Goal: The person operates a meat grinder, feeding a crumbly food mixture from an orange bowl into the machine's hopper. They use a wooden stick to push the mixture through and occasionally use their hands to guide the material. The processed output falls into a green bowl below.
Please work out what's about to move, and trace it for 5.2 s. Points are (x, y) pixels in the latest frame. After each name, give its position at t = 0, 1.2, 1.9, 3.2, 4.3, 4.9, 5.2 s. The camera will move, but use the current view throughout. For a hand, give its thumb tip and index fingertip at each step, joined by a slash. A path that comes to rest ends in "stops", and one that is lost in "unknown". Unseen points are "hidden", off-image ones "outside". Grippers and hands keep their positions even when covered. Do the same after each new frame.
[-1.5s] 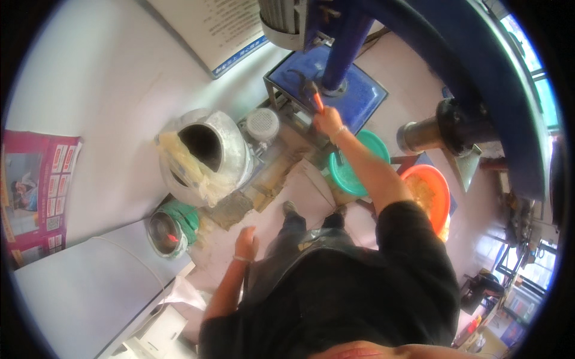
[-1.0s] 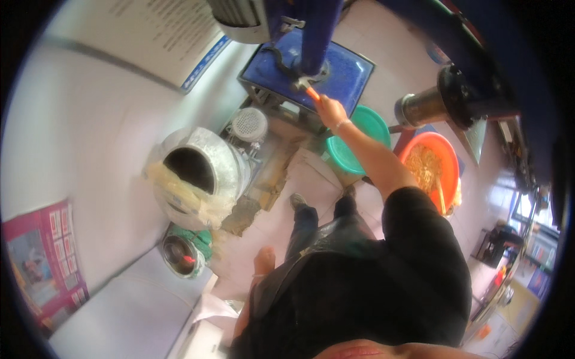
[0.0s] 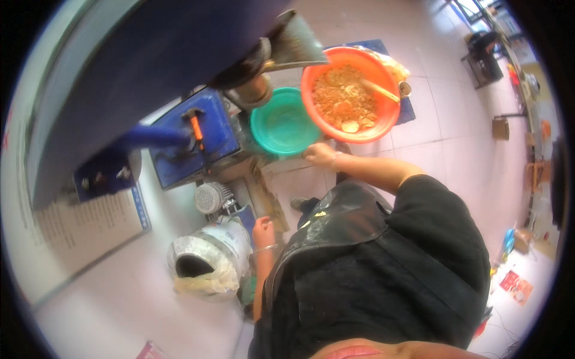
left hand: (270, 223)/(269, 220) (322, 144)/(331, 143) (292, 151)/(295, 155) (222, 94)/(212, 90) (312, 84)/(307, 73) (338, 95)/(332, 84) (348, 92)/(343, 88)
right hand: (307, 157)/(304, 155) (419, 114)/(413, 121) (438, 106)/(437, 109) (390, 98)/(385, 85) (381, 110)/(376, 95) (383, 98)/(379, 87) (384, 97)/(380, 93)

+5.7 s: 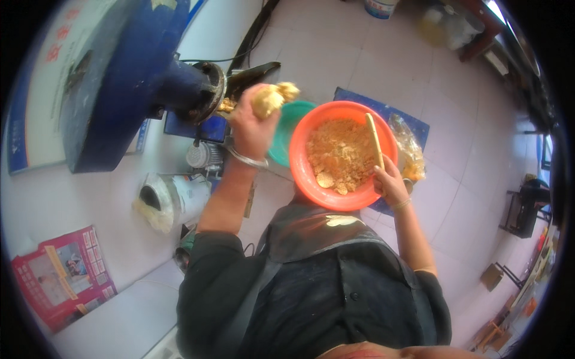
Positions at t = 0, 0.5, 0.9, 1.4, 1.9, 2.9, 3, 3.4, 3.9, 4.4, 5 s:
wooden stick: (376, 145) (335, 94) (274, 93) (261, 91) (257, 88) (264, 78) (269, 80) (264, 93) (260, 93) (268, 82) (263, 88)
handful of yellow crumbly food mixture: (272, 97) (242, 94) (236, 95) (237, 101) (235, 100) (235, 98) (235, 98) (232, 102) stops
left hand: (282, 109)/(273, 90) (276, 123)/(251, 97) (280, 118)/(254, 102) (284, 120)/(257, 102) (282, 114)/(257, 102) (279, 116)/(251, 100) (277, 116)/(248, 100) (278, 121)/(252, 109) (278, 119)/(254, 106) (279, 121)/(252, 103) (269, 126)/(243, 106)
right hand: (375, 167)/(375, 153) (365, 127)/(354, 102) (317, 111)/(281, 93) (299, 105)/(266, 91) (288, 100)/(257, 89) (296, 87)/(267, 81) (303, 87)/(277, 79) (300, 103)/(267, 92) (295, 101)/(259, 91) (299, 94)/(265, 80) (303, 100)/(269, 85)

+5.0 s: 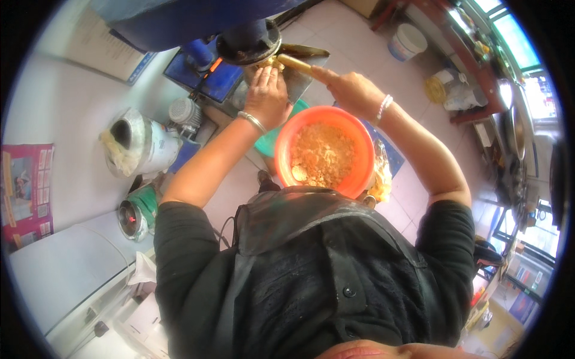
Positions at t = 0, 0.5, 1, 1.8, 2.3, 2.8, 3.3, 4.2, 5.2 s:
wooden stick: (302, 66) (296, 73) (296, 66) (292, 73) (292, 72) (288, 72) (286, 78) (291, 71) (301, 65)
left hand: (291, 100)/(281, 72) (297, 99)/(281, 77) (292, 98)/(281, 71) (293, 103)/(288, 80) (299, 90)/(296, 104) (296, 111)/(297, 111) (296, 97)/(296, 100) (293, 93)/(291, 102) (297, 95)/(291, 103)
right hand: (336, 90)/(314, 66) (329, 96)/(304, 72) (328, 89)/(305, 65) (321, 96)/(301, 72) (318, 93)/(300, 72) (319, 95)/(298, 74) (323, 99)/(299, 78) (311, 88)/(299, 71) (324, 86)/(304, 64)

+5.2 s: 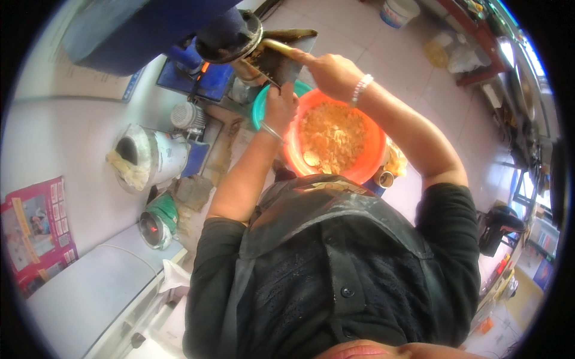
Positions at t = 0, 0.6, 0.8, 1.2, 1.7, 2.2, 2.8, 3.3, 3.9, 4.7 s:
wooden stick: (287, 50) (370, 123) (372, 147) (372, 146) (373, 145) (366, 134) (315, 78) (290, 60) (339, 47) (315, 59)
handful of yellow crumbly food mixture: hidden hidden hidden hidden hidden (312, 155) (328, 147) (337, 144) (282, 50) (278, 46)
left hand: (291, 81)/(287, 91) (304, 157)/(299, 155) (307, 165)/(302, 146) (316, 177)/(306, 158) (317, 168)/(308, 157) (316, 154)/(317, 151) (328, 146)/(326, 141) (337, 153)/(337, 140) (285, 59)/(282, 40) (310, 71)/(267, 45)
right hand: (316, 68)/(291, 49) (381, 147)/(384, 147) (380, 167)/(381, 164) (380, 165)/(381, 165) (382, 165)/(382, 160) (374, 155)/(374, 152) (356, 107)/(342, 84) (323, 77)/(307, 64) (370, 70)/(361, 55) (352, 88)/(338, 70)

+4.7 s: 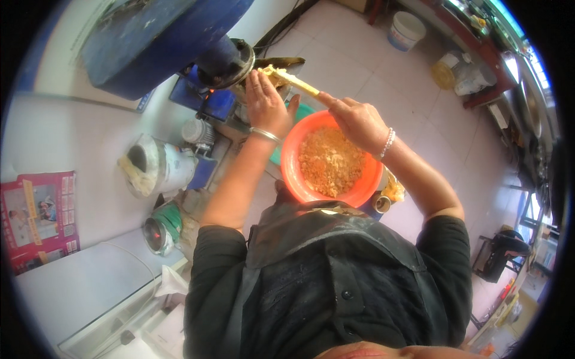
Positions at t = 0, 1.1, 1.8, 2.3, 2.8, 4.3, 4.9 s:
wooden stick: (301, 85) (290, 85) (291, 74) (280, 69) (279, 80) stops
handful of yellow crumbly food mixture: (270, 73) (257, 75) (254, 75) (251, 79) (256, 79) stops
left hand: (299, 96)/(260, 72) (291, 101)/(264, 79) (290, 101)/(269, 83) (288, 104)/(266, 80) (294, 108)/(270, 81) (289, 109)/(259, 84) (290, 109)/(263, 86)
right hand: (336, 112)/(323, 95) (325, 103)/(311, 84) (317, 88)/(301, 75) (305, 78)/(290, 66) (315, 96)/(292, 79) (314, 104)/(291, 86) (311, 100)/(287, 83)

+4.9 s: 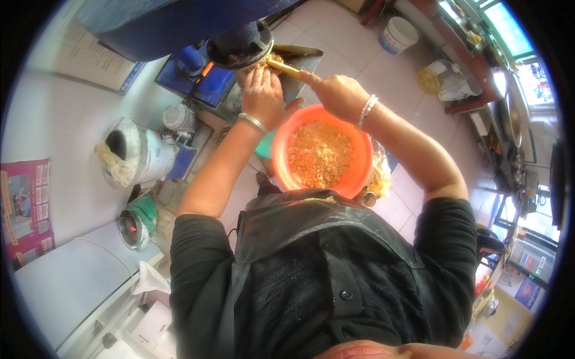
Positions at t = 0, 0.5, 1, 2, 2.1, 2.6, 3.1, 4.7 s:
wooden stick: (290, 71) (306, 64) (293, 63) (296, 75) (294, 74) (291, 70) stops
right hand: (324, 92)/(301, 72) (333, 80)/(313, 60) (309, 74)/(297, 61) (334, 98)/(312, 77) (331, 97)/(307, 76) (319, 91)/(301, 71) (313, 80)/(300, 65) (315, 78)/(303, 63)

